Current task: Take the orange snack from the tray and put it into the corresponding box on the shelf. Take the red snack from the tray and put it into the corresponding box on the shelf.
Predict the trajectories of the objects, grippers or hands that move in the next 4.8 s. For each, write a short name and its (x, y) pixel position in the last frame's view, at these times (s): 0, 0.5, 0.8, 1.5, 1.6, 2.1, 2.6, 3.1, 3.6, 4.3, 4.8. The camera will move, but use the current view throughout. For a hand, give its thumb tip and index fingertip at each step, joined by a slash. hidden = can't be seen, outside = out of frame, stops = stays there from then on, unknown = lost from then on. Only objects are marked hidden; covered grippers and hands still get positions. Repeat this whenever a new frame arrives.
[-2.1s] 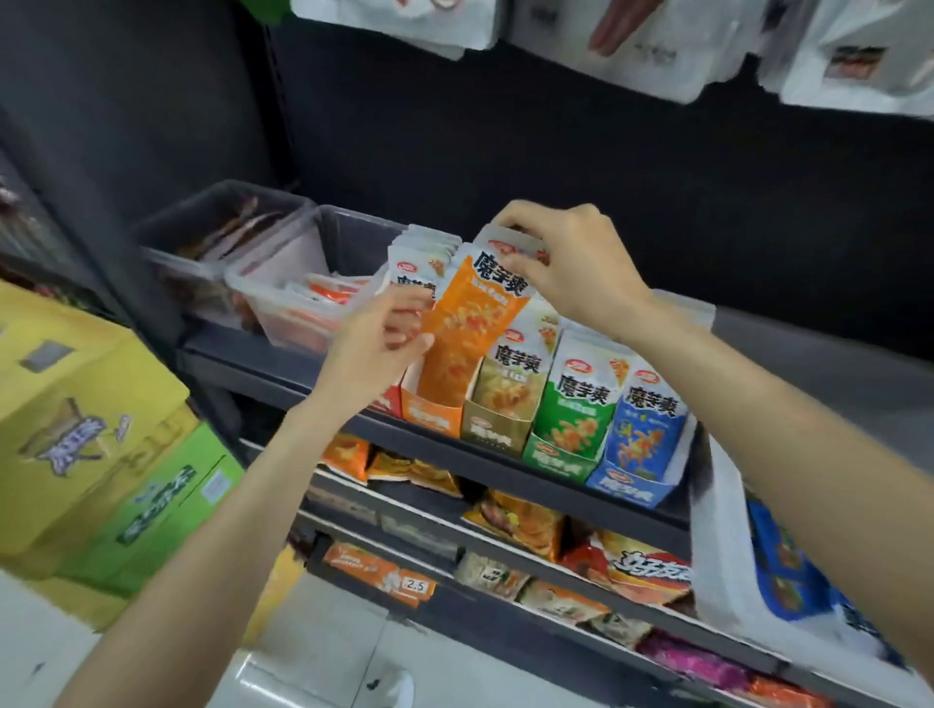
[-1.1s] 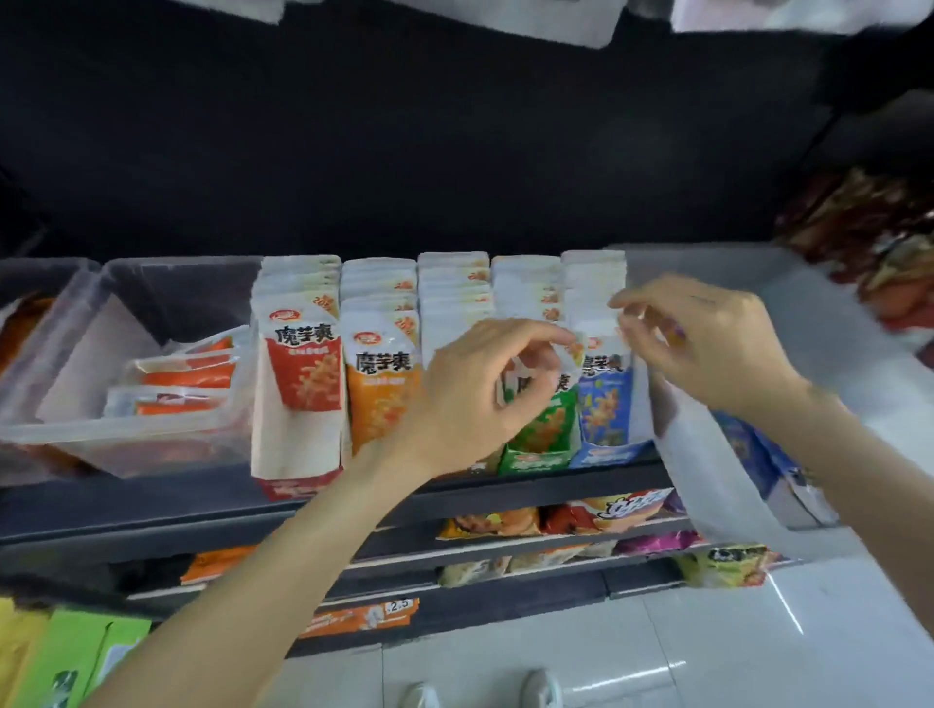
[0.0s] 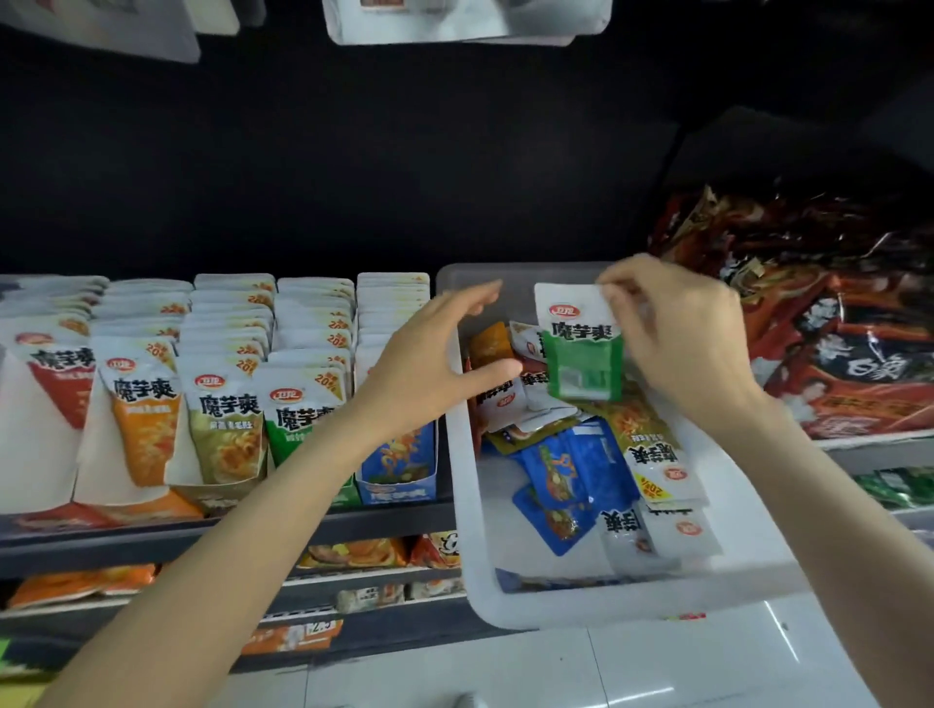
green snack packet: (579, 343) (377, 283) (247, 318) (288, 415) (292, 433) (303, 445) stops
yellow snack packet: hidden hidden hidden hidden hidden hidden hidden (571, 376) (606, 333) (240, 286) (219, 421)
left hand: (522, 363)/(507, 282) (357, 346)/(362, 328) (231, 386)/(232, 358) (279, 415)/(288, 375) (281, 415)/(283, 369) (276, 391)/(285, 348) (543, 379)/(558, 362) (598, 398)/(570, 346) (573, 362)/(597, 316) (143, 411)/(108, 368) (199, 483)/(191, 483)
right hand: (613, 284)/(602, 285) (404, 243)/(428, 283) (289, 287)/(296, 278) (311, 353)/(305, 331) (306, 374)/(301, 361) (380, 380)/(388, 364) (633, 416)/(616, 402) (631, 433)/(613, 417) (669, 340)/(684, 282) (275, 248)/(309, 247) (199, 380)/(235, 366)

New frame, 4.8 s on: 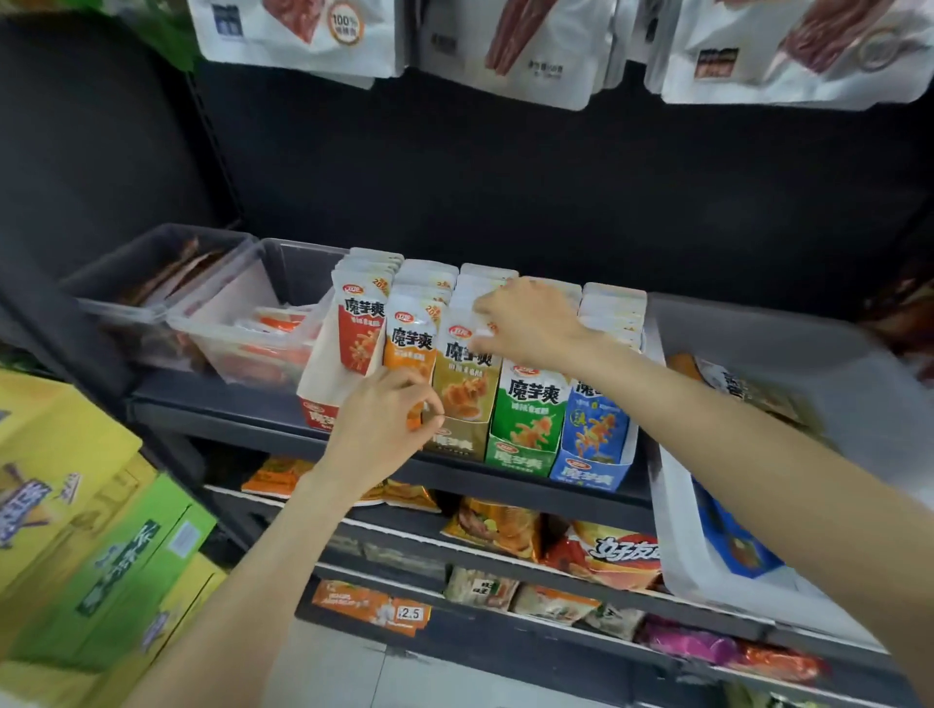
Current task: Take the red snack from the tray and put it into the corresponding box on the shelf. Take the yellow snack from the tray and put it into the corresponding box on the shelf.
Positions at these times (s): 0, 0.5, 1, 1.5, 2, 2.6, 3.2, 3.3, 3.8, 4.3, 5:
yellow snack packet with a corner label: (855, 514) (855, 514) (855, 514) (853, 461) (868, 413) (617, 328) (467, 360) (465, 367) (450, 371) stops
yellow snack packet: hidden hidden hidden (858, 517) (858, 517) (858, 517) (858, 517) (858, 517) (858, 517) (869, 518) (895, 378)
left hand: (440, 417)/(437, 414) (608, 352)/(615, 340) (814, 486)/(826, 457) (865, 468)/(865, 443) (834, 396)/(838, 396) (592, 339)/(596, 307) (456, 363)/(449, 341) (455, 363)/(439, 326) (581, 335)/(591, 320) (864, 488)/(864, 473) (897, 376)/(888, 374)
right hand: (466, 336)/(493, 331) (691, 333)/(678, 333) (817, 513)/(852, 486) (924, 453)/(903, 455) outside (668, 292)/(691, 234) (486, 321)/(495, 304) (484, 329)/(495, 317) (636, 339)/(624, 327) (851, 512)/(894, 499) outside

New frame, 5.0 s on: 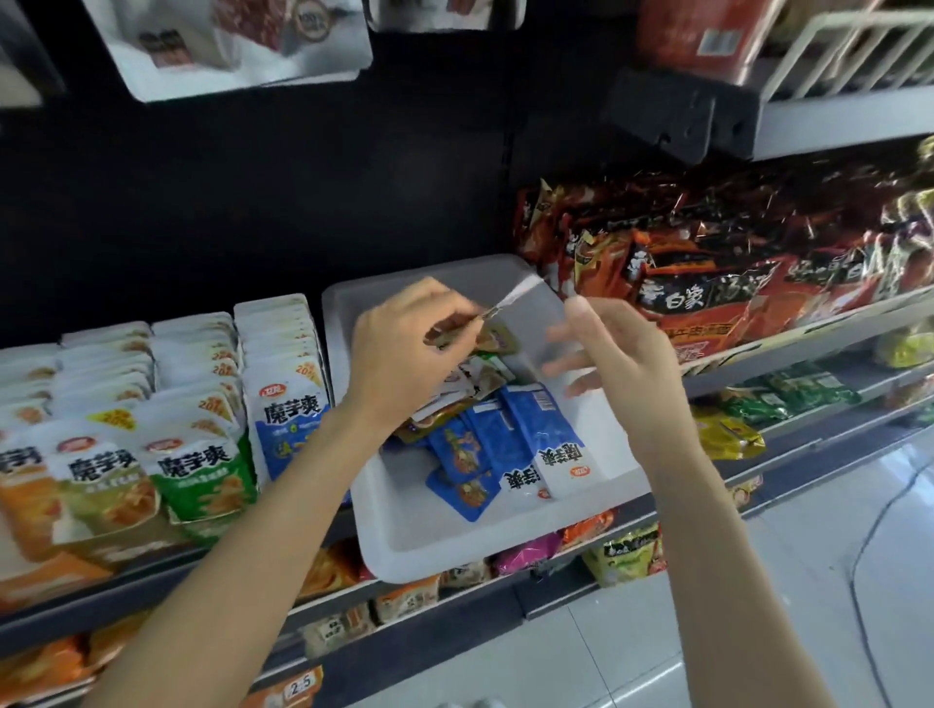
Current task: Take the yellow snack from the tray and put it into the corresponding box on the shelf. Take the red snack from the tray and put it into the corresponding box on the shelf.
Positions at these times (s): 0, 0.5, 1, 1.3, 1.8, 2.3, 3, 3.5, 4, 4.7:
yellow snack packet: (485, 311) (310, 371) (39, 426) (53, 452) (85, 482) stops
blue snack packet: (546, 435) (546, 435) (546, 435) (546, 435) (546, 435) (546, 435) (544, 397) (446, 370) (186, 382) (185, 420)
left hand: (477, 311)/(473, 311) (282, 393)/(277, 348) (30, 454)/(11, 436) (48, 474)/(51, 459) (41, 455)/(12, 414) (455, 401)/(460, 383) (547, 394)/(548, 386) (427, 353)/(430, 363) (118, 398)/(150, 385) (230, 508)/(233, 480)
right hand: (564, 298)/(555, 305) (323, 354)/(327, 355) (65, 404)/(83, 389) (52, 423)/(64, 397) (95, 417)/(96, 391) (528, 397)/(534, 394) (558, 382)/(563, 373) (483, 310)/(489, 315) (287, 328)/(295, 321) (280, 343)/(283, 324)

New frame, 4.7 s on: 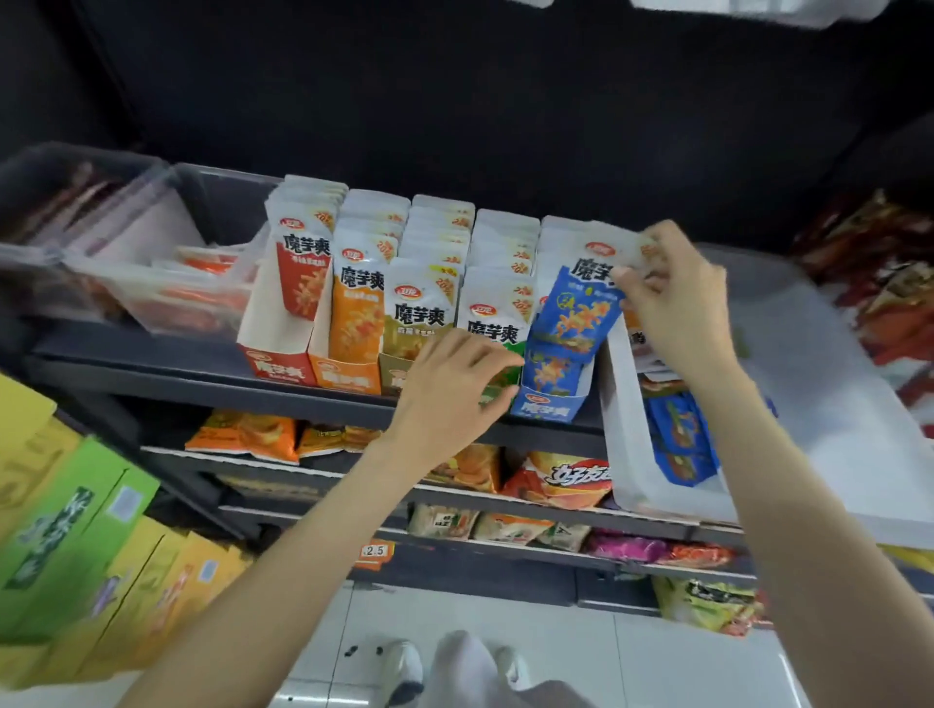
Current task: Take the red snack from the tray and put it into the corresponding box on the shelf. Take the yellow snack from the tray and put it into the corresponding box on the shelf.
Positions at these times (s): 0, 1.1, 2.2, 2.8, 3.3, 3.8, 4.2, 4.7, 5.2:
blue snack packet: (584, 295) (688, 335) (688, 335) hidden hidden hidden hidden hidden hidden
blue snack packet: hidden (768, 441) (770, 270) (566, 344) (588, 337) stops
blue snack packet: hidden hidden (787, 451) (787, 451) (787, 451) (787, 451) (817, 414) (907, 344) (775, 271)
left hand: (511, 382)/(511, 361) (717, 377)/(725, 357) (615, 304)/(625, 273) (530, 407)/(538, 385) (596, 385)/(594, 369) (734, 398)/(747, 365) (777, 423)/(806, 389) (811, 347)/(810, 313) (670, 287)/(663, 264)
right hand: (616, 262)/(630, 246) (732, 439)/(759, 415) (768, 268)/(791, 253) (560, 329)/(579, 297) (684, 285)/(705, 263) (730, 474)/(738, 433) (836, 405)/(831, 405) (895, 330)/(916, 302) (740, 260)/(783, 253)

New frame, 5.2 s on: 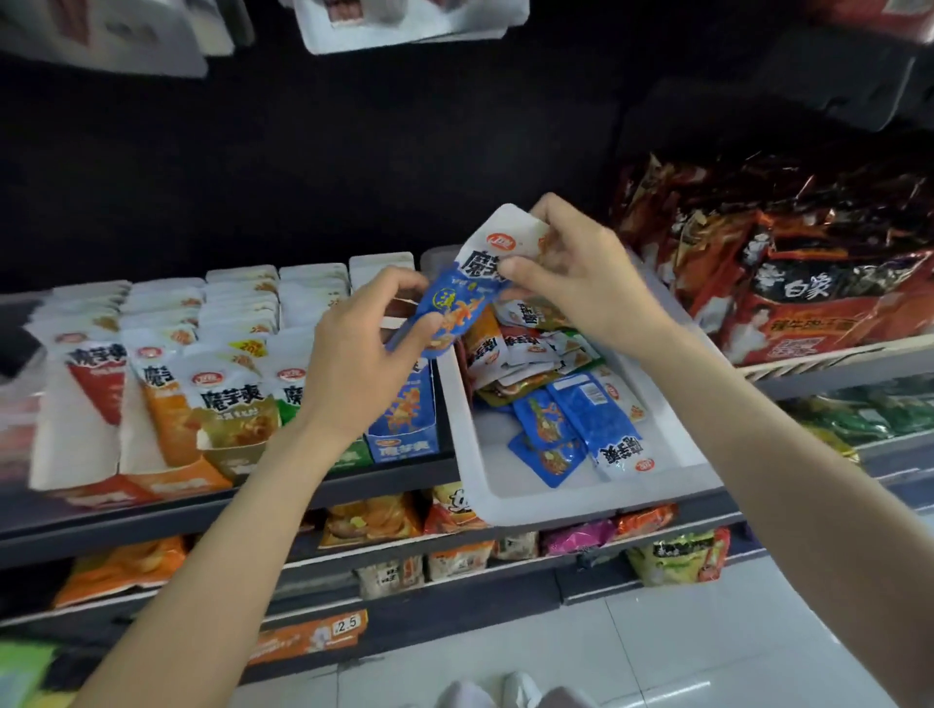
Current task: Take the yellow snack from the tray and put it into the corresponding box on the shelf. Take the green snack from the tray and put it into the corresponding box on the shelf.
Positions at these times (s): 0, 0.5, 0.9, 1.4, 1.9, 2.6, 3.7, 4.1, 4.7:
blue snack packet: (470, 285) (377, 359) (375, 390) (397, 376) (397, 376) (397, 376) hidden hidden hidden
blue snack packet: (600, 425) (600, 425) (600, 425) (600, 425) (592, 387) (510, 306) (399, 378) (392, 363) (392, 363)
blue snack packet: hidden hidden hidden hidden hidden (594, 432) (594, 432) (594, 432) (597, 413)
left hand: (442, 307)/(431, 287) (365, 367)/(359, 340) (365, 373)/(368, 345) (516, 367)/(526, 340) (591, 401)/(603, 369) (451, 338)/(454, 331) (385, 420)/(369, 372) (502, 379)/(515, 359) (583, 421)/(599, 379)
right hand: (498, 265)/(523, 251) (410, 319)/(414, 311) (416, 356)/(412, 348) (564, 361)/(571, 348) (630, 390)/(630, 377) (539, 288)/(549, 269) (396, 345)/(383, 322) (571, 374)/(582, 355) (603, 415)/(609, 385)

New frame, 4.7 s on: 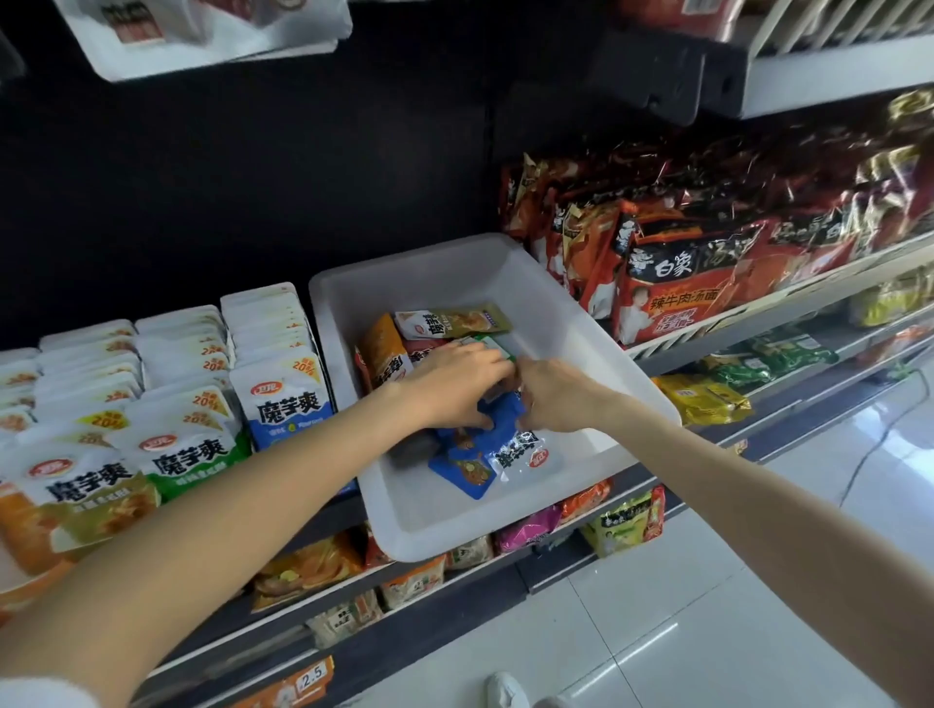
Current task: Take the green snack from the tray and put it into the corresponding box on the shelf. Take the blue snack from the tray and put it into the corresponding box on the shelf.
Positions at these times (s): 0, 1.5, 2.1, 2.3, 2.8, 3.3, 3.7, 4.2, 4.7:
blue snack packet: (508, 416) (248, 397) (287, 425) (296, 426) (307, 431) stops
orange snack packet: (385, 350) (385, 350) (385, 350) (385, 350) (385, 350) (384, 363) (400, 348) (313, 324) outside
left hand: (497, 426)/(507, 381) (227, 393)/(192, 364) (248, 414)/(226, 375) (267, 424)/(236, 386) (340, 402)/(328, 370) (369, 426)/(355, 396) (387, 372)/(369, 322) (306, 355)/(303, 328) outside
right hand: (515, 416)/(517, 385) (274, 358)/(273, 339) (291, 387)/(261, 357) (292, 390)/(267, 364) (430, 367)/(425, 353) (420, 367)/(405, 374) (427, 277)/(420, 273) (366, 301)/(369, 285) (44, 346)/(34, 338)

